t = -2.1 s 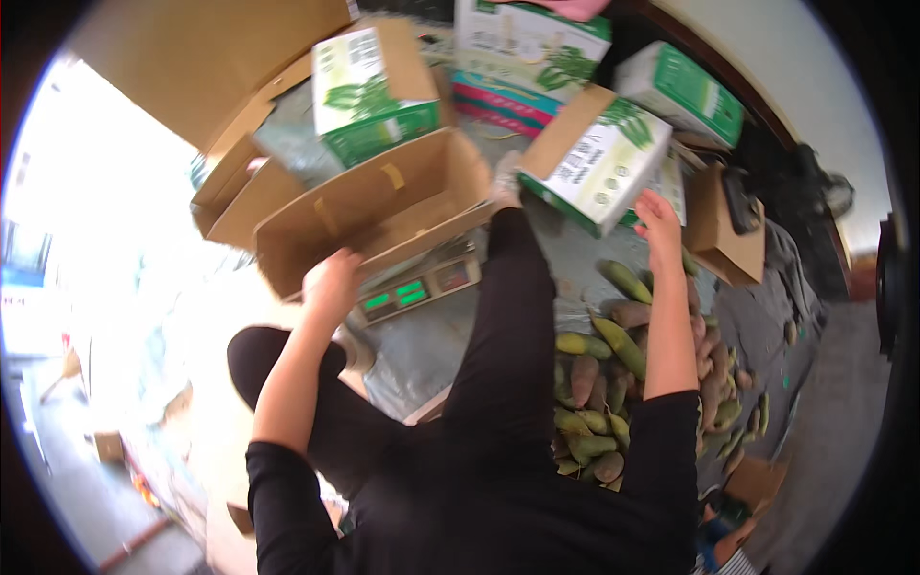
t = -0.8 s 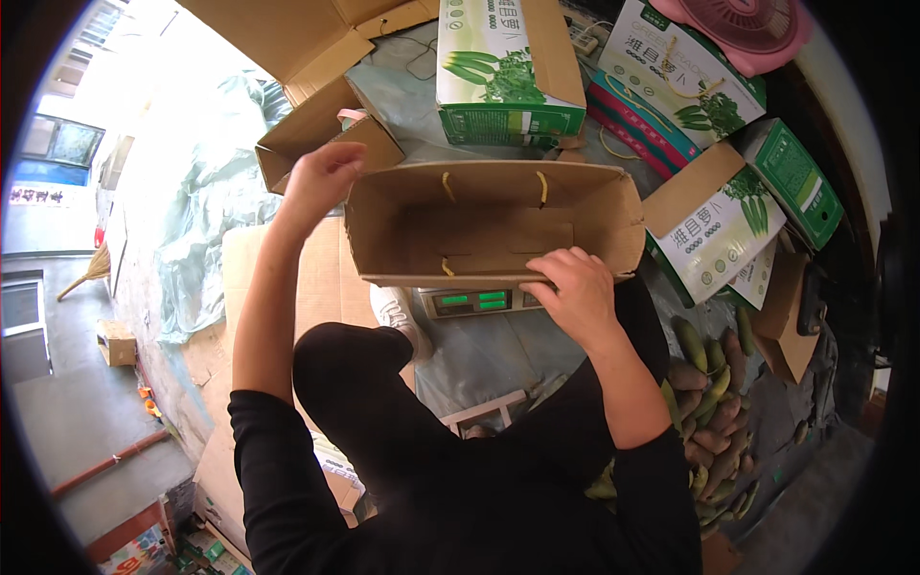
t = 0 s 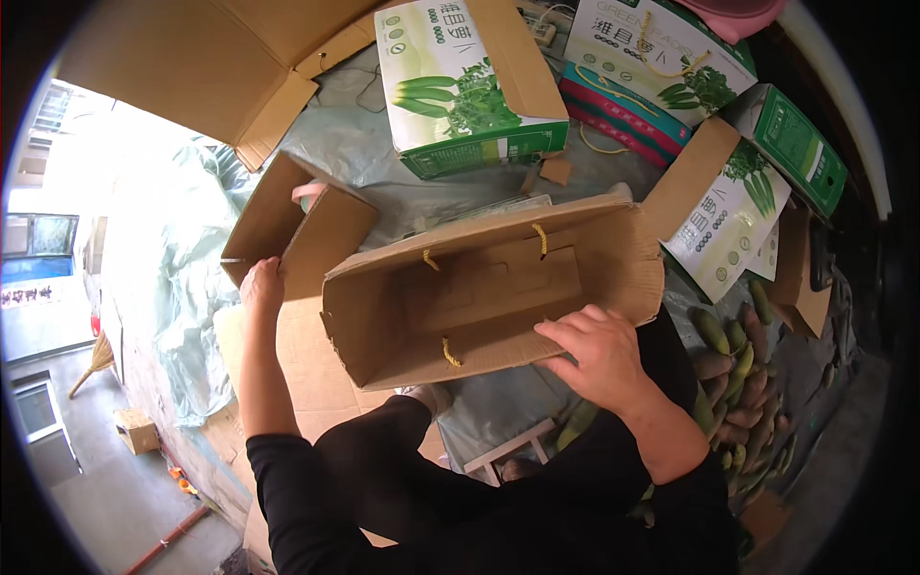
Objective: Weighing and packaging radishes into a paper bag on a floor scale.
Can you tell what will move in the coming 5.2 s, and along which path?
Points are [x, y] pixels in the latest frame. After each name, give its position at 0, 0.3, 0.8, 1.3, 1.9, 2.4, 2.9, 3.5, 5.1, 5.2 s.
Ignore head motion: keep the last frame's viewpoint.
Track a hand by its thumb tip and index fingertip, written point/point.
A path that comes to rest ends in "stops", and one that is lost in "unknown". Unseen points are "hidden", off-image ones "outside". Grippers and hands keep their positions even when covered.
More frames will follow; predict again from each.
small plain brown cardboard box: [295, 223] [297, 252] [286, 265] stops
water bottle with teal and pink lid: [309, 194] [309, 194] [327, 239] [243, 343] outside outside outside outside outside outside
left hand: [283, 270]/[276, 268] [292, 290]/[288, 280] [323, 239]/[306, 244] [220, 282]/[221, 272] [453, 558]/[439, 545] [521, 558]/[527, 530] outside outside unknown
right hand: [548, 361]/[547, 329] [550, 366]/[546, 333] [544, 367]/[544, 333] [568, 346]/[573, 338] [526, 456]/[477, 425] [568, 493]/[524, 476] [600, 534]/[548, 506] outside/[567, 559] unknown

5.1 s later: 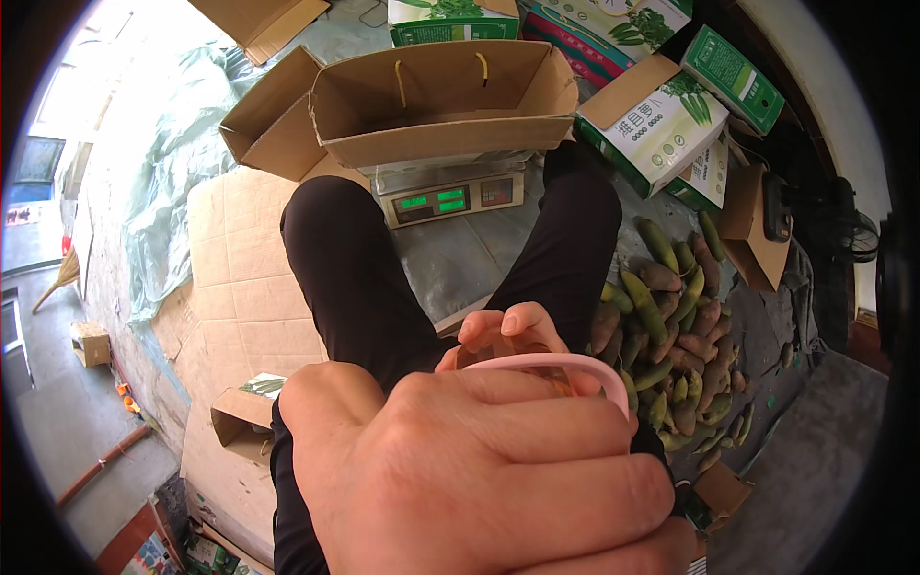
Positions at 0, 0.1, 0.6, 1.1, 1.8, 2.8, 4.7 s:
water bottle with teal and pink lid: [535, 388] [537, 386] [537, 385] [534, 388] [541, 376] [536, 366] [523, 360]
left hand: outside/[680, 510] outside/[666, 538] unknown

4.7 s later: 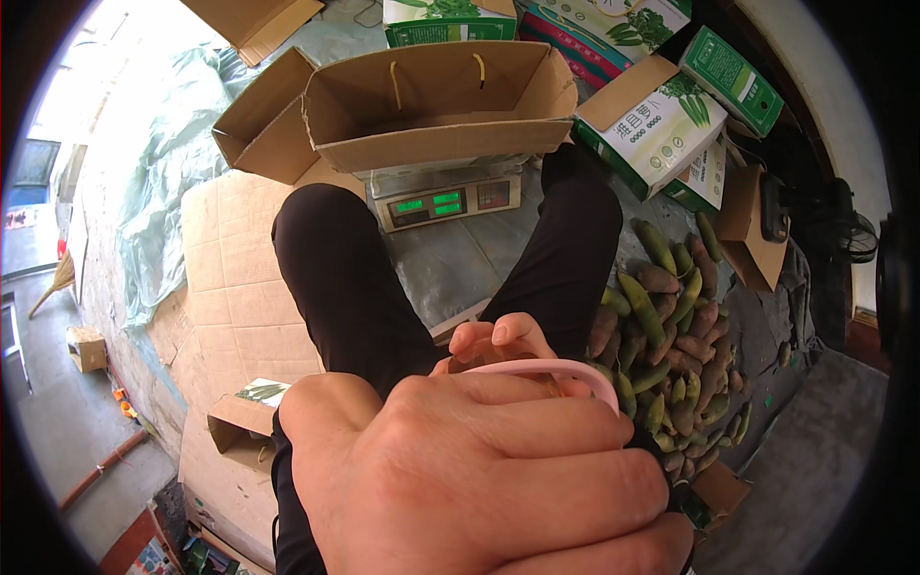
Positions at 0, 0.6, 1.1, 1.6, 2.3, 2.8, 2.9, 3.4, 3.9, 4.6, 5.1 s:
water bottle with teal and pink lid: [529, 391] [524, 389] [523, 380] [530, 343] [468, 303] [459, 299] [454, 286] [427, 304] [247, 105] [308, 91] [301, 96]
left hand: outside/[657, 515] outside/[657, 533] outside/[647, 506] outside/[649, 473] [497, 409]/[548, 338] [485, 396]/[538, 340] [482, 412]/[532, 314] [428, 293]/[426, 204] [191, 78]/[201, 57] [308, 73]/[313, 76] [305, 80]/[303, 85]

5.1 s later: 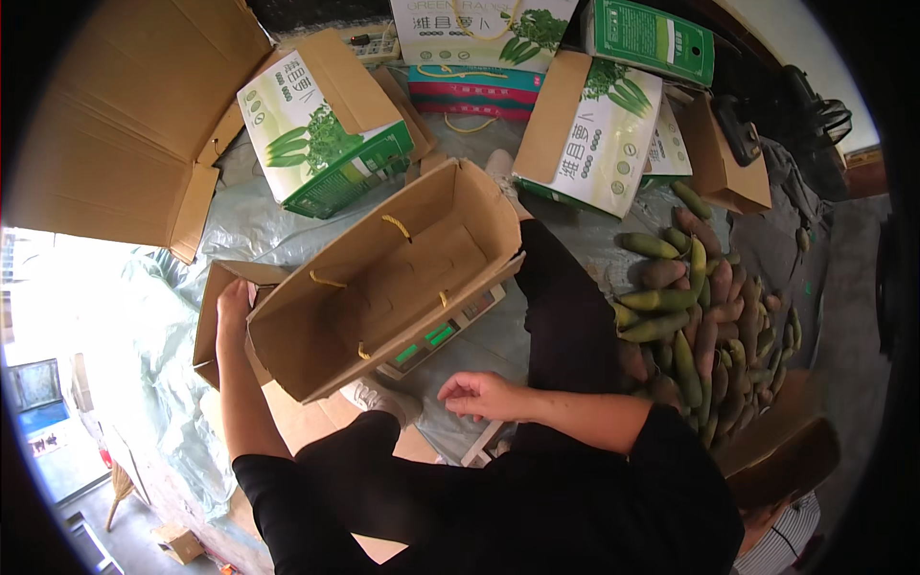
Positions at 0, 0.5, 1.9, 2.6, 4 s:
open green and white printed radish carton: hidden [764, 426] [701, 291] [721, 245] [709, 255]
left hand: [244, 280]/[246, 281] [356, 379]/[344, 326] [369, 357]/[364, 340] [367, 355]/[364, 340] [373, 362]/[370, 351]
right hand: [446, 405]/[441, 399] [451, 406]/[445, 397] [690, 299]/[677, 294] [733, 257]/[724, 251] [623, 360]/[624, 357]

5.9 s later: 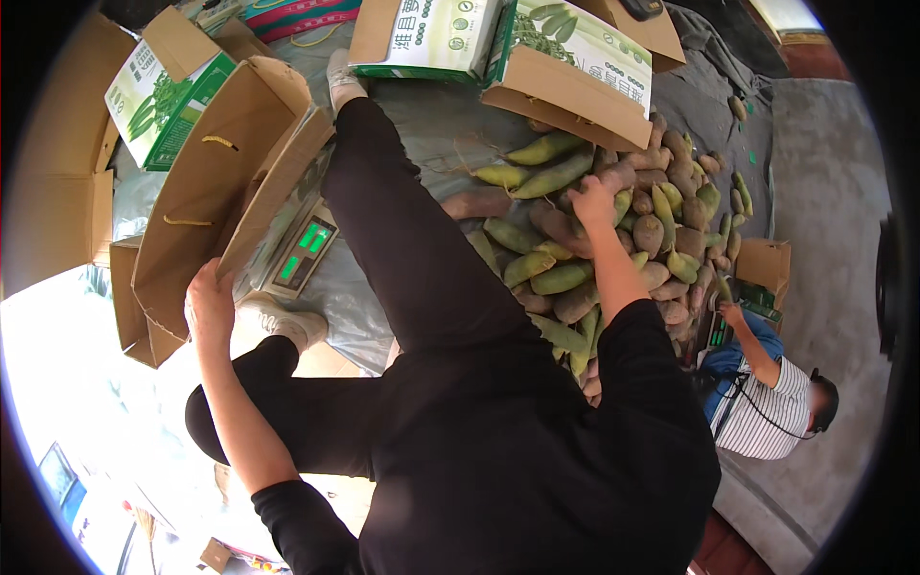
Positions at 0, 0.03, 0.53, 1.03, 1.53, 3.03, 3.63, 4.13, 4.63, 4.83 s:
long green radish: [553, 175] [553, 175] [553, 175] [552, 171] [262, 134] hidden hidden [222, 230] stops
thick brown radish: [559, 227] [559, 227] [559, 227] [559, 227] [559, 227] [557, 225] [555, 224] [419, 73] [231, 206] [250, 187]
left hand: [230, 272]/[222, 258] [230, 273]/[222, 260] [235, 271]/[228, 253] [239, 269]/[237, 260] [240, 269]/[236, 262] [228, 275]/[219, 260] [240, 274]/[237, 263] [246, 273]/[248, 263] stops
right hand: [569, 189]/[584, 177] [575, 197]/[593, 185] [586, 211]/[604, 207] [581, 182]/[582, 169] [284, 110]/[274, 88] [582, 243]/[587, 227] [561, 236]/[566, 233] [447, 113]/[441, 72] [254, 212]/[243, 180] [270, 191]/[268, 165]

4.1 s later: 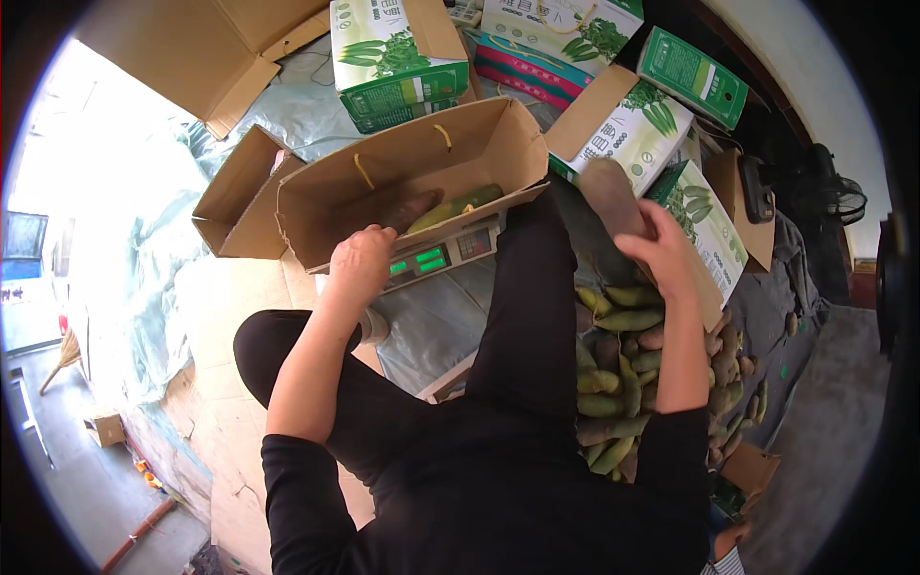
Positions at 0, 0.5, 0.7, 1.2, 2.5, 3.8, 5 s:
thick brown radish: [614, 201] [402, 190] [421, 187] [452, 186] [452, 186] hidden hidden
short green radish: [598, 381] hidden hidden hidden [575, 384] [388, 193] [384, 199]
left hand: [383, 251]/[388, 245] [383, 254]/[390, 248] [379, 256]/[388, 249] [379, 253]/[385, 246] [363, 255]/[359, 233] [353, 255]/[347, 253] [343, 231]/[329, 228]
right hand: [620, 243]/[624, 209] [428, 212]/[430, 179] [444, 204]/[451, 182] [429, 172]/[446, 148] [585, 385]/[592, 380] [421, 172]/[433, 152] [640, 381]/[648, 379]

